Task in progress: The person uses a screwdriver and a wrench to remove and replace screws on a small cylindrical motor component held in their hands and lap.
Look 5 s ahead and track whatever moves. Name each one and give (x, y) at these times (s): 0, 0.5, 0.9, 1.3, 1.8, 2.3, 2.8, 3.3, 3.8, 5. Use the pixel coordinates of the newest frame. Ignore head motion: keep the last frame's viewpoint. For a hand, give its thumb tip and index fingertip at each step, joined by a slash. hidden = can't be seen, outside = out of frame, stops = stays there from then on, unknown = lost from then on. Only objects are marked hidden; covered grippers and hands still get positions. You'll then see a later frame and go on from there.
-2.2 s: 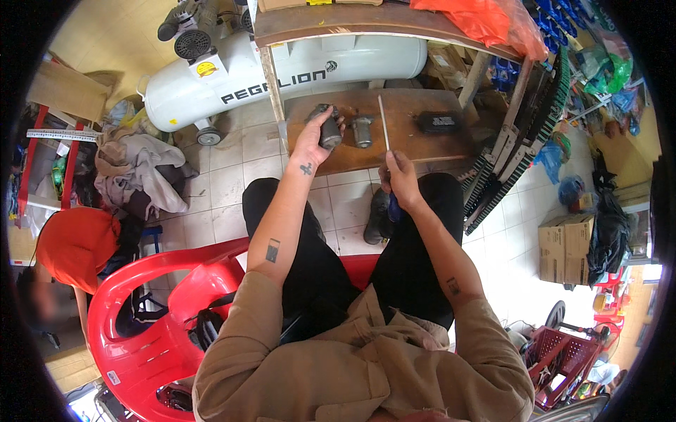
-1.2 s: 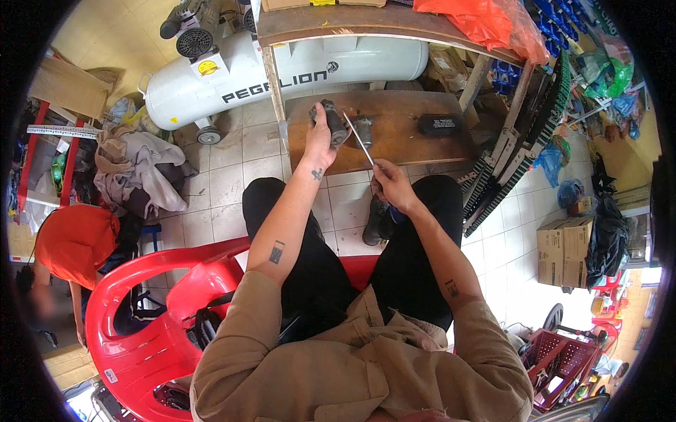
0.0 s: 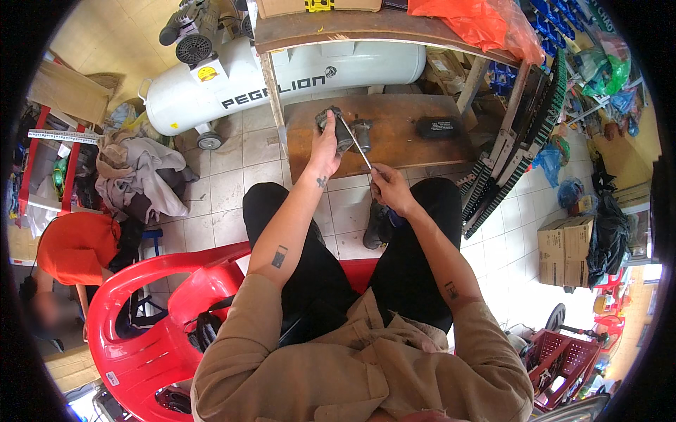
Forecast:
grey cylindrical starter motor: (337, 129) (337, 129) (336, 129) (340, 130) (338, 130) (346, 136) (348, 137) (347, 138) (357, 144) (348, 139)
long blue-handled screwdriver: (371, 170) (372, 170) (370, 171) (369, 171) (369, 170) (374, 183) (373, 184) (373, 184) (379, 188) (376, 183)
left hand: (327, 113)/(334, 116) (328, 112)/(333, 116) (327, 110)/(326, 114) (335, 110)/(326, 114) (334, 111)/(324, 117) (344, 116)/(332, 119) (348, 118)/(339, 121) (350, 121)/(340, 122) (356, 125)/(349, 128) (345, 120)/(339, 123)
right hand: (372, 171)/(364, 171) (372, 171)/(365, 173) (372, 171)/(366, 181) (371, 174)/(365, 186) (368, 175)/(369, 181) (372, 166)/(368, 182) (369, 170)/(366, 178) (370, 177)/(365, 182) (373, 166)/(367, 184) (374, 169)/(367, 179)

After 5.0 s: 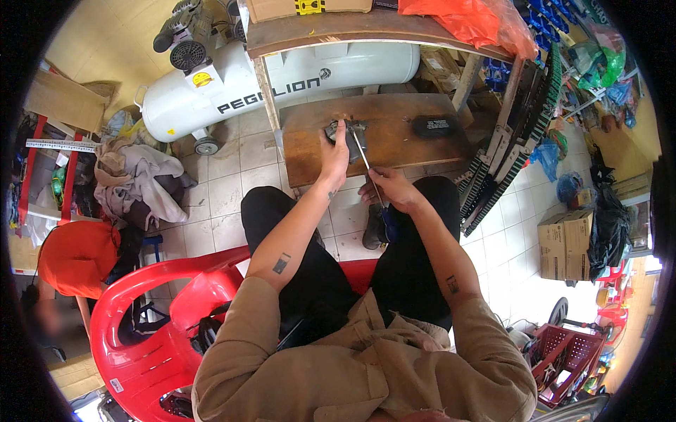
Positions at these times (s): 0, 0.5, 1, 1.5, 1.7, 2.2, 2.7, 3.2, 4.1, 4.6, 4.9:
grey cylindrical starter motor: (343, 140) (337, 137) (334, 134) (335, 136) (332, 135) (333, 135) (334, 134) (334, 133) stops
left hand: (340, 121)/(334, 124) (333, 118)/(330, 121) (327, 117)/(325, 120) (328, 118)/(327, 122) (326, 118)/(325, 122) (327, 119)/(326, 120) (329, 117)/(328, 119) (326, 111)/(335, 120) (336, 115)/(342, 112) (325, 111)/(335, 111) (332, 114)/(342, 113)

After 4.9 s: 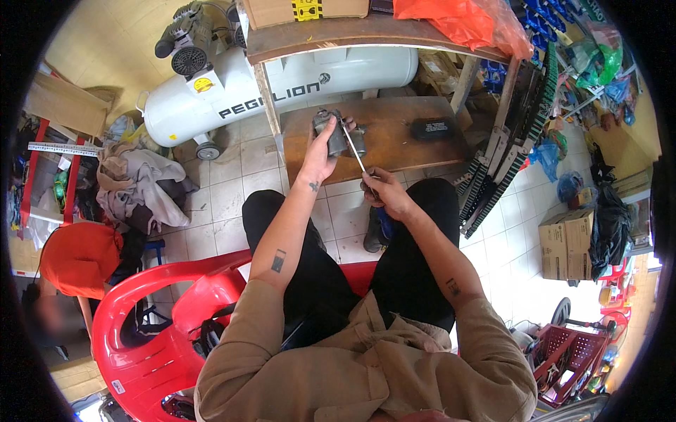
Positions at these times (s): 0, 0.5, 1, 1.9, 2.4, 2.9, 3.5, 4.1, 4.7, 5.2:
grey cylindrical starter motor: (332, 132) (328, 131) (330, 134) (327, 135) (342, 139) (341, 140) (302, 128) (299, 130) (307, 128) (330, 132)
long blue-handled screwdriver: (367, 176) (366, 180) (369, 181) (390, 175) (385, 144) (380, 137) (349, 156) (343, 159) (375, 145) (390, 172)
left hand: (330, 118)/(341, 118) (332, 124)/(334, 118) (335, 125)/(335, 122) (334, 128)/(332, 124) (352, 139)/(344, 124) (354, 142)/(345, 126) (315, 120)/(298, 119) (308, 119)/(299, 118) (319, 119)/(302, 118) (326, 122)/(335, 125)
right hand: (367, 172)/(363, 181) (364, 175)/(361, 185) (360, 182)/(368, 185) (369, 170)/(371, 175) (357, 135)/(357, 139) (354, 138)/(356, 140) (336, 157)/(344, 157) (334, 158)/(340, 158) (357, 152)/(353, 143) (385, 161)/(375, 158)

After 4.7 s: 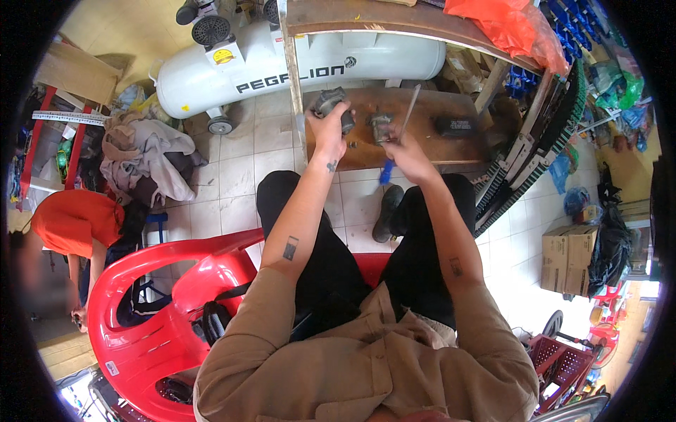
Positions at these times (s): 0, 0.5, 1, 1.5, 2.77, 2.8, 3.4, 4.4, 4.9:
grey cylindrical starter motor: (334, 110) (356, 117) (351, 113) (354, 115) (355, 113) (355, 112) (353, 116) (363, 124) (362, 124)
long blue-handled screwdriver: (401, 135) (414, 165) (397, 168) (388, 160) (387, 161) (387, 161) (387, 162) (387, 173) (387, 178)
left hand: (348, 102)/(329, 99) (353, 106)/(361, 110) (344, 98)/(356, 103) (341, 101)/(359, 101) (344, 99)/(342, 99) (342, 99)/(341, 99) (348, 101)/(335, 102) (359, 105)/(345, 107) (359, 107)/(343, 108)
right hand: (383, 140)/(379, 131) (411, 153)/(399, 148) (396, 160)/(389, 164) (391, 163)/(382, 161) (389, 160)/(380, 164) (389, 160)/(380, 166) (385, 163)/(382, 174) (379, 166)/(376, 172) (384, 168)/(377, 171)

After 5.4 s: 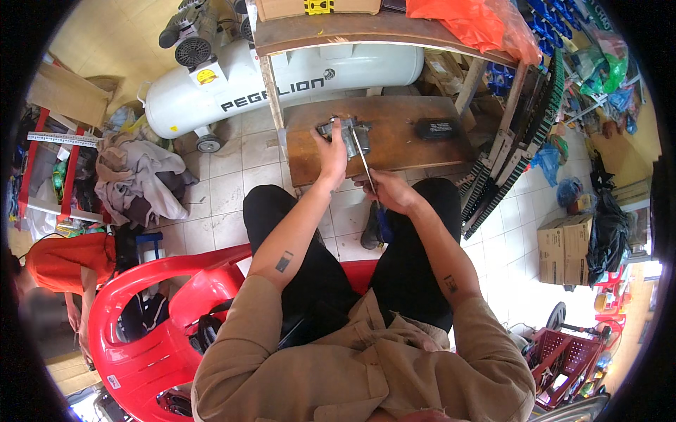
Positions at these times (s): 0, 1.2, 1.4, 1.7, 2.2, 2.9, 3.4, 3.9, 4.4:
left hand: (335, 119)/(321, 122) (331, 119)/(316, 125) (329, 119)/(315, 125) (326, 117)/(315, 123) stops

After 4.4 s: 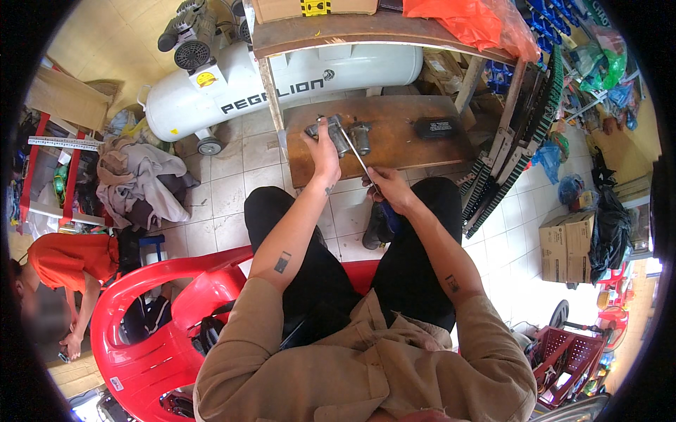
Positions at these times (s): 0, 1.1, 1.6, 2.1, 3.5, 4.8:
grey cylindrical starter motor: (332, 134) (334, 132) (331, 132) (347, 140) (297, 126) (297, 133)
long blue-handled screwdriver: (371, 176) (373, 178) (382, 175) (383, 144) (355, 155) (351, 159)
left hand: (321, 119)/(309, 124) (347, 122)/(328, 121) (341, 121)/(327, 119) (360, 132)/(343, 126) (275, 125)/(281, 120) (282, 124)/(275, 136)
right hand: (368, 169)/(365, 179) (369, 167)/(370, 178) (371, 164)/(373, 172) (361, 141)/(364, 135) (344, 156)/(352, 156) (341, 158)/(346, 158)

